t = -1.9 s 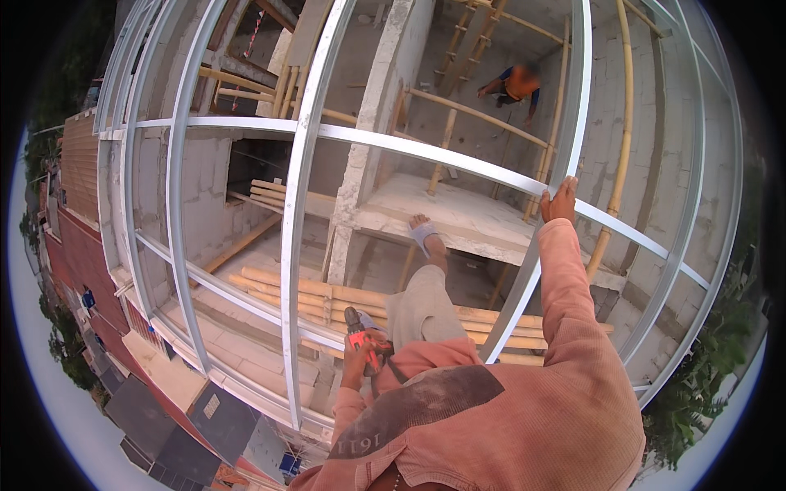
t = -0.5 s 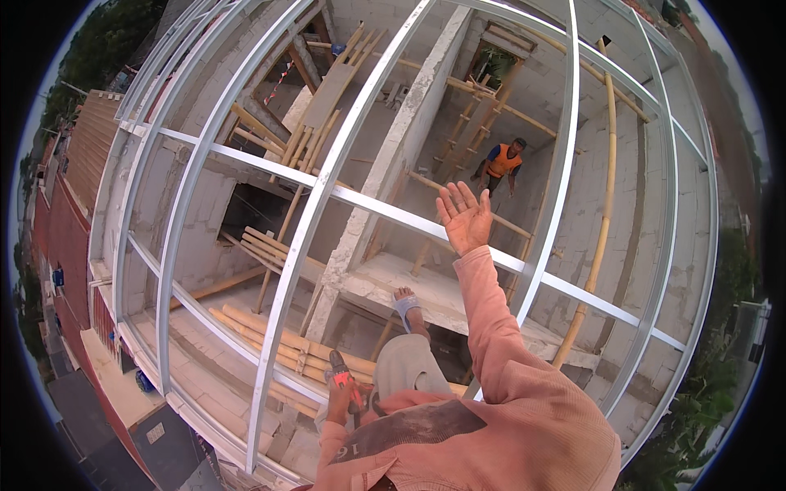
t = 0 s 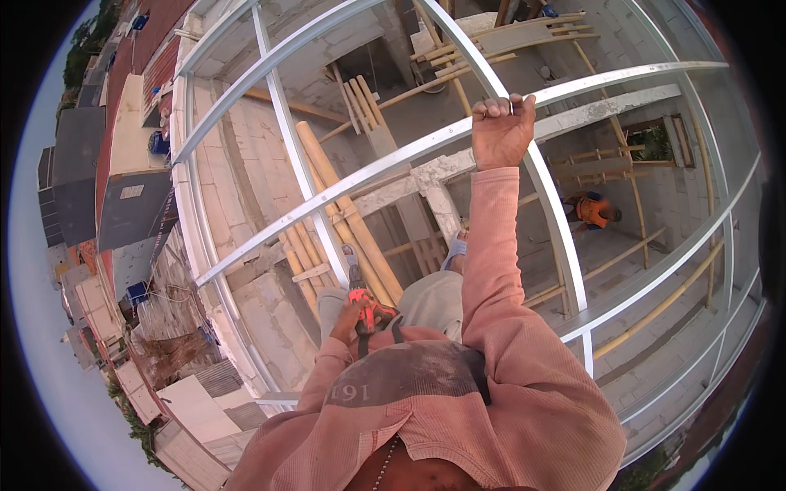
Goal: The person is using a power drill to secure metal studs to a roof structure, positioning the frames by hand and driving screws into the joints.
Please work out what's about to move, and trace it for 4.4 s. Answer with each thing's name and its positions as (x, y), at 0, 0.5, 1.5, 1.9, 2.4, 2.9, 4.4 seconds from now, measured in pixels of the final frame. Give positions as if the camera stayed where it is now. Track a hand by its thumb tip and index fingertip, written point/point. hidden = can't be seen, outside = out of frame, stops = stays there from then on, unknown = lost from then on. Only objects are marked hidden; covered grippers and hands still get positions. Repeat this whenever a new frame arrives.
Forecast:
red and black cordless drill: (361, 303) (354, 321) (374, 333) (368, 336) (371, 338) (365, 334) (416, 312)
left hand: (367, 304)/(367, 299) (352, 314)/(355, 311) (375, 333)/(375, 325) (370, 334)/(373, 326) (374, 335)/(376, 327) (370, 332)/(371, 325) (426, 316)/(418, 296)
right hand: (537, 97)/(517, 104) (429, 248)/(429, 261) (557, 267)/(577, 246) (566, 250)/(586, 231) (578, 252)/(595, 233) (546, 263)/(560, 247) (546, 232)/(557, 227)

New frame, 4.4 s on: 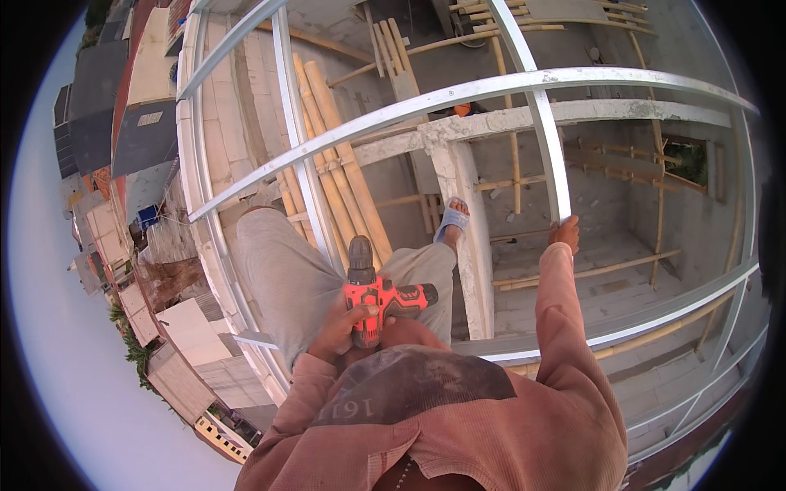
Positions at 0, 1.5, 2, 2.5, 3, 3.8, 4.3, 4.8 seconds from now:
red and black cordless drill: (367, 298) (440, 112) (465, 155) (442, 157) (454, 205) (476, 160) (472, 199) (479, 195)
left hand: (373, 308)/(376, 278) (453, 119)/(447, 107) (482, 143)/(474, 143) (470, 79)/(479, 106) (507, 141)/(508, 170) (544, 144)/(530, 162) (523, 180)/(523, 198) (515, 157)/(533, 168)
right hand: (554, 224)/(567, 222) (477, 184)/(504, 158) (453, 173)/(484, 151) (439, 174)/(472, 144) (446, 219)/(487, 199) (459, 184)/(518, 170) (448, 242)/(509, 210) (512, 326)/(535, 318)

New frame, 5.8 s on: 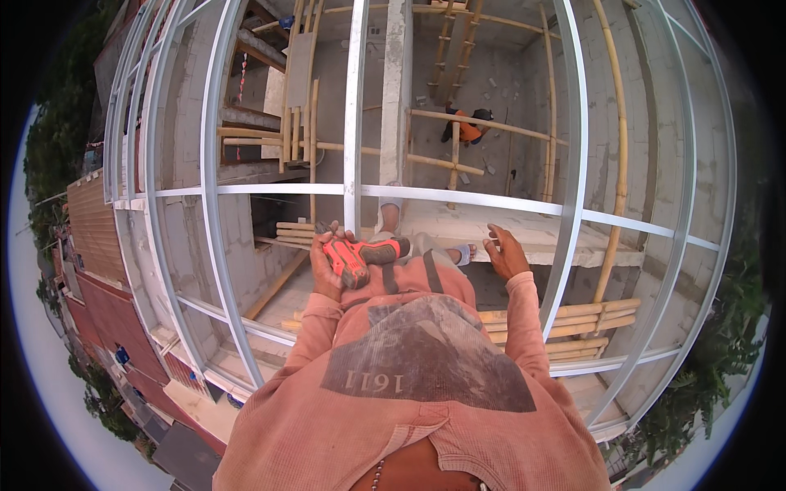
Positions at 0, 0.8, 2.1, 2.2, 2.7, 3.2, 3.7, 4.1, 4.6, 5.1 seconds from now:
red and black cordless drill: (350, 258) (364, 256) (334, 249) (333, 248) (334, 249) (332, 253) (340, 247) (337, 251) (334, 260) (369, 256)
left hand: (329, 233)/(335, 225) (346, 230)/(352, 222) (315, 223)/(324, 222) (314, 223)/(323, 222) (317, 225)/(325, 219) (314, 228)/(321, 222) (321, 222)/(330, 215) (316, 228)/(325, 219) (305, 240)/(312, 226) (394, 264)/(401, 223)
right hand: (487, 242)/(490, 225) (484, 255)/(488, 241) (514, 180)/(496, 179) (513, 181)/(498, 181) (506, 190)/(492, 192) (504, 188)/(490, 189) (512, 193)/(497, 192) (505, 144)/(470, 135) (410, 175)/(401, 233) (411, 201)/(401, 193)

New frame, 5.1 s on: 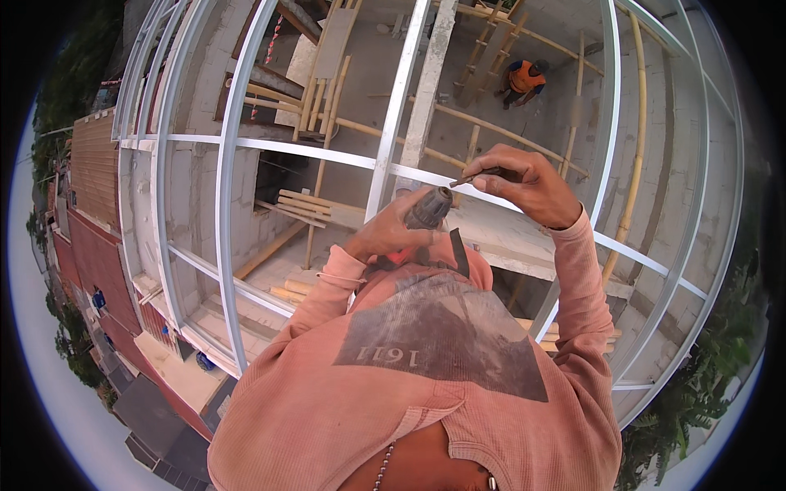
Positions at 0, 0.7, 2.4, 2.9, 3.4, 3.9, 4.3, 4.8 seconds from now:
red and black cordless drill: (415, 228) (441, 233) (483, 272) (471, 247) (455, 236) (458, 238) (484, 265) (509, 261)
small metal driver bit: (465, 179) (480, 206) hidden hidden hidden hidden hidden hidden
left hand: (441, 240)/(451, 203) (463, 226)/(467, 213) (517, 254)/(512, 242) (467, 170)/(470, 197) (446, 160)/(449, 186) (456, 170)/(454, 185) (511, 212)/(504, 219) (542, 286)/(531, 262)
right hand: (481, 182)/(469, 174) (499, 202)/(495, 200) (465, 246)/(478, 225) (452, 245)/(459, 227) (442, 238)/(441, 219) (448, 235)/(454, 219) (469, 244)/(482, 222) (582, 256)/(565, 227)

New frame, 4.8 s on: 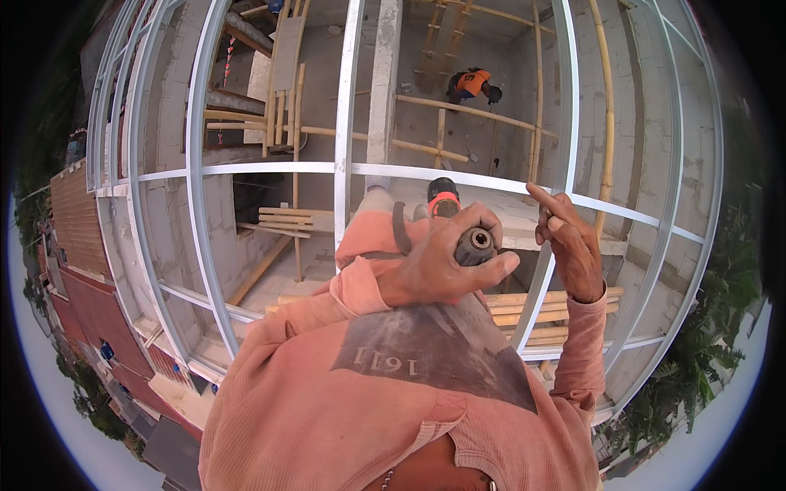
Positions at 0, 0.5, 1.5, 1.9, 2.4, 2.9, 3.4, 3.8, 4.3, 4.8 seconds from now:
red and black cordless drill: (467, 243) (481, 250) (455, 218) (429, 220) (433, 221) (418, 221) (413, 223) (389, 218) (359, 198) (447, 216)
left hand: (508, 264)/(492, 239) (527, 271)/(519, 236) (430, 119)/(445, 107) (388, 122)/(404, 131) (381, 121)/(395, 140) (382, 126)/(387, 145) (381, 129)/(388, 148) (380, 130)/(385, 147) (392, 128)/(387, 143) (494, 156)/(481, 178)
right hand: (551, 223)/(528, 194) (534, 244)/(515, 229) (432, 233)/(447, 192) (425, 233)/(435, 197) (418, 228)/(431, 191) (414, 240)/(422, 199) (413, 241)/(424, 199) (401, 231)/(409, 192) (384, 215)/(396, 187) (443, 244)/(478, 226)

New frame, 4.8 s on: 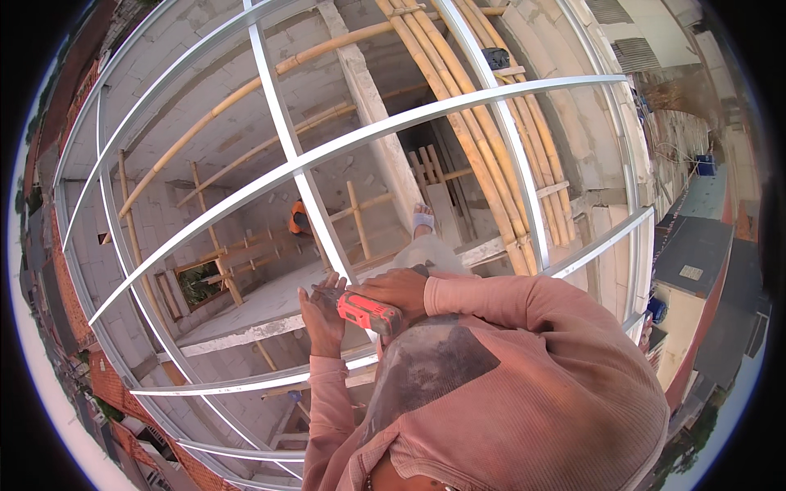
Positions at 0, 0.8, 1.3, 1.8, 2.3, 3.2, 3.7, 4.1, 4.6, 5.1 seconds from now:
red and black cordless drill: (364, 311) (526, 216) (517, 221) (581, 191) (692, 235) (650, 230) (663, 209) (663, 215) (665, 196) (646, 157)
small metal driver bit: hidden (515, 174) (515, 180) (583, 150) (693, 186) (649, 194) (651, 179) (647, 183) (651, 164) hidden
left hand: (299, 288)/(323, 279) (383, 147)/(370, 122) (368, 149)/(365, 131) (365, 157)/(368, 139) (366, 158)/(370, 139) (536, 107)/(527, 78) (494, 94)/(482, 73) (488, 97)/(475, 79) (485, 99)/(471, 80) (649, 148)/(642, 161)
right hand: (382, 318)/(353, 295) (510, 226)/(524, 208) (498, 223)/(510, 219) (562, 178)/(566, 183) (673, 216)/(678, 224) (642, 219)/(642, 221) (659, 206)/(656, 203) (662, 214)/(656, 211) (662, 190)/(657, 188) (649, 166)/(656, 160)

